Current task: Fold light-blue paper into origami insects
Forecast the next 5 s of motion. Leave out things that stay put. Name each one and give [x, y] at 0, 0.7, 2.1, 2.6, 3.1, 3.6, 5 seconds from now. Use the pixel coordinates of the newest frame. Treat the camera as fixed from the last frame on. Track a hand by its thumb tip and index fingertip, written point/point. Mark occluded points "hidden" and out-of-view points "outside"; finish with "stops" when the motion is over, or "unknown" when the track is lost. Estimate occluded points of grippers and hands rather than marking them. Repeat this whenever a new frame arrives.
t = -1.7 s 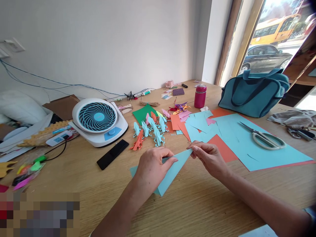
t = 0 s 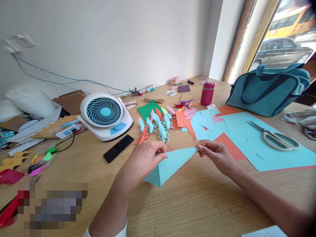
light-blue folded paper sheet: [169, 165] [165, 180] [162, 176] stops
left hand: [166, 156]/[164, 159] [170, 164]/[168, 166] [193, 199]/[192, 172] [194, 201]/[191, 172] [193, 200]/[190, 171] [193, 201]/[192, 171] [194, 206]/[195, 172]
right hand: [198, 146]/[198, 153] [202, 167]/[206, 172] [205, 181]/[199, 179] [203, 182]/[194, 174] [203, 181]/[195, 176] [213, 186]/[198, 174] [210, 186]/[194, 172]

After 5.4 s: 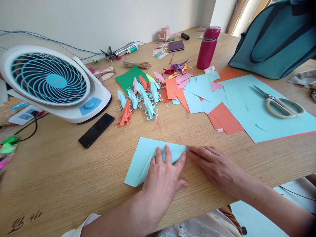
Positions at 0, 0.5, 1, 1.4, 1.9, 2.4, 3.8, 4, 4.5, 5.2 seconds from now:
light-blue folded paper sheet: [149, 157] [149, 157] [149, 156] [150, 156] [150, 156] [151, 157] [163, 154] [164, 154] [158, 153] [148, 151]
left hand: [185, 182]/[184, 152] [182, 185]/[183, 154] [181, 185]/[183, 154] [181, 187]/[182, 157] [182, 190]/[180, 158] [179, 192]/[178, 160] [160, 162]/[164, 157] [162, 161]/[164, 156] [169, 165]/[169, 156] [166, 170]/[171, 160]
right hand: [201, 164]/[184, 153] [200, 166]/[184, 155] [199, 166]/[184, 157] [193, 168]/[182, 157] [190, 171]/[180, 158] [189, 171]/[179, 159] [180, 180]/[171, 168] [179, 180]/[171, 167] [183, 178]/[179, 159] [177, 157]/[161, 150]

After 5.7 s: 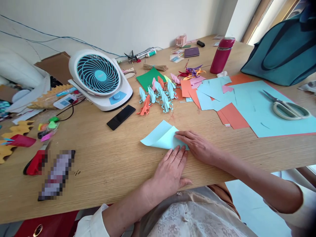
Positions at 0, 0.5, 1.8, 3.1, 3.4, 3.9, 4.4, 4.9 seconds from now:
left hand: [194, 183]/[187, 153] [192, 185]/[185, 154] [187, 185]/[179, 153] [180, 175]/[170, 151] [170, 172]/[161, 151] [162, 169]/[152, 151] [163, 172]/[151, 151] [171, 157]/[162, 145]
right hand: [186, 144]/[174, 138] [185, 147]/[174, 140] [178, 139]/[176, 141] stops

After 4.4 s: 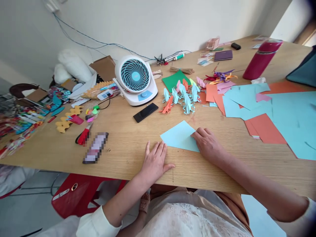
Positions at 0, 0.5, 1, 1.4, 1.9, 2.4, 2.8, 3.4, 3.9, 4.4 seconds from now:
light-blue folded paper sheet: [182, 137] [183, 137] [183, 136] [183, 136] [186, 138] [186, 138] [184, 141] [182, 153] [184, 144] [187, 127]
left hand: [176, 166]/[167, 146] [186, 154]/[178, 142] [192, 138]/[191, 135] [193, 140]/[193, 132] [191, 136]/[190, 125] [191, 137]/[189, 126] [191, 141]/[188, 128] [190, 149]/[185, 137] [192, 137]/[188, 134] [191, 111]/[186, 115]
right hand: [196, 138]/[193, 141] [196, 139]/[192, 141] [195, 139]/[191, 140] [196, 138]/[191, 137] [199, 136]/[198, 128] [196, 139]/[193, 131] [194, 140]/[192, 132] [197, 138]/[194, 131] [201, 131]/[199, 127] [205, 120]/[200, 117]

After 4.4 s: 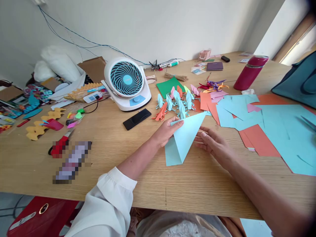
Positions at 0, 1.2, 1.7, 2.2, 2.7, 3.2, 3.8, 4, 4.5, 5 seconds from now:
light-blue folded paper sheet: [183, 140] [190, 162] [187, 141] [186, 151] [187, 149] [193, 163] [198, 161] [203, 157] [201, 161] [196, 125]
left hand: [188, 122]/[182, 125] [195, 151]/[193, 149] [189, 131]/[186, 131] [176, 116]/[174, 118] [172, 116]/[171, 120] [189, 139]/[186, 141] [184, 139]/[181, 142] [176, 134]/[173, 137] [189, 136]/[192, 131] [183, 117]/[183, 118]
right hand: [202, 132]/[196, 127] [203, 129]/[204, 141] [194, 138]/[188, 142] [197, 143]/[200, 152] [197, 141]/[209, 149] [195, 148]/[210, 154] [202, 148]/[215, 154] [207, 146]/[220, 152] [204, 147]/[219, 153] [213, 138]/[210, 120]

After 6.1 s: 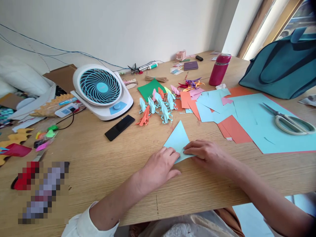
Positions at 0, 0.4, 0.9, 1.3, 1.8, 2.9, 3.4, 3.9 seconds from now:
light-blue folded paper sheet: [178, 142] [181, 147] [180, 149] [180, 148] [182, 145] [187, 137] [189, 142] [180, 127]
left hand: [180, 173]/[181, 161] [180, 166]/[178, 169] [176, 157]/[179, 152] [176, 155]/[176, 148] [176, 150]/[179, 149] [172, 148]/[180, 144] [180, 146]/[184, 136] [170, 130]/[175, 123]
right hand: [193, 156]/[184, 157] [195, 159]/[192, 161] [192, 151]/[189, 144] [195, 158]/[189, 153] [193, 153]/[188, 148] [196, 148]/[194, 131] [199, 139]/[198, 127] [190, 124]/[189, 113]

